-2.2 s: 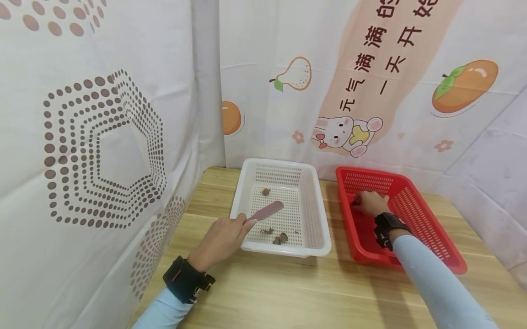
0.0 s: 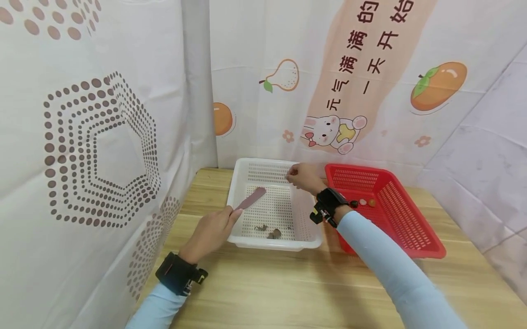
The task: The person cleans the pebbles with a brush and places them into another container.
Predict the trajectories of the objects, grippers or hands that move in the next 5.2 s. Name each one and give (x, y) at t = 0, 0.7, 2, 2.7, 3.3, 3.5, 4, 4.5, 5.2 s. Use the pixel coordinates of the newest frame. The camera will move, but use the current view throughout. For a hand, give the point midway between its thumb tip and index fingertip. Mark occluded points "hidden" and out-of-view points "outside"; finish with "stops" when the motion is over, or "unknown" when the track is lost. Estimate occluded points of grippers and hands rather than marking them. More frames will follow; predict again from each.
mauve cleaning brush: (250, 199) (250, 201) (250, 202) (249, 201) (253, 200) (258, 199) (268, 200) (272, 203) (273, 204)
pale tan pebble: (258, 189) (258, 189) (253, 192) (259, 187) (290, 199) (294, 202) (291, 201) (287, 210) (288, 209)
left hand: (239, 219) (240, 220) (240, 220) (240, 220) (242, 220) (246, 219) (255, 220) (260, 222) (261, 223)
right hand: (291, 179) (270, 186) (257, 197) (263, 193) (294, 196) (298, 199) (298, 202) (291, 211) (294, 210)

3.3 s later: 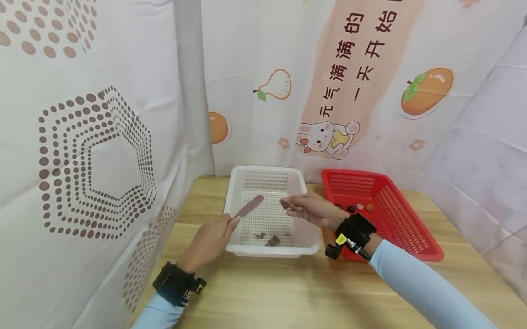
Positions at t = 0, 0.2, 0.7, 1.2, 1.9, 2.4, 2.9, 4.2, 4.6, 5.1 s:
mauve cleaning brush: (249, 207) (253, 205) (263, 206) (267, 209) stops
pale tan pebble: (284, 204) (287, 206) (285, 206) (280, 215) (281, 214) stops
left hand: (238, 227) (242, 225) (250, 227) (255, 228) stops
right hand: (289, 201) (293, 204) (293, 208) (286, 216) (289, 215) (290, 212) stops

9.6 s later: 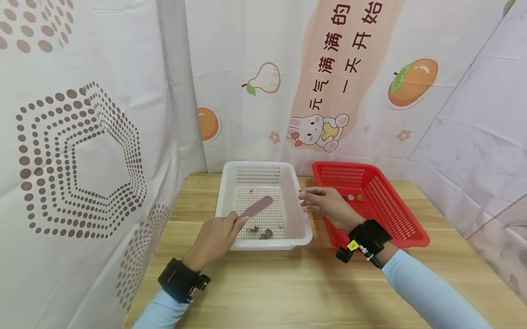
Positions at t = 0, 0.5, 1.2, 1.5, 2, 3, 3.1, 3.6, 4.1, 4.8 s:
pale tan pebble: (302, 195) (324, 191) (347, 188) (352, 189) (357, 190) (362, 200) (362, 200) (366, 207) stops
right hand: (306, 195) (328, 191) (350, 188) (356, 189) (362, 190) (369, 202) (370, 203) (372, 207) stops

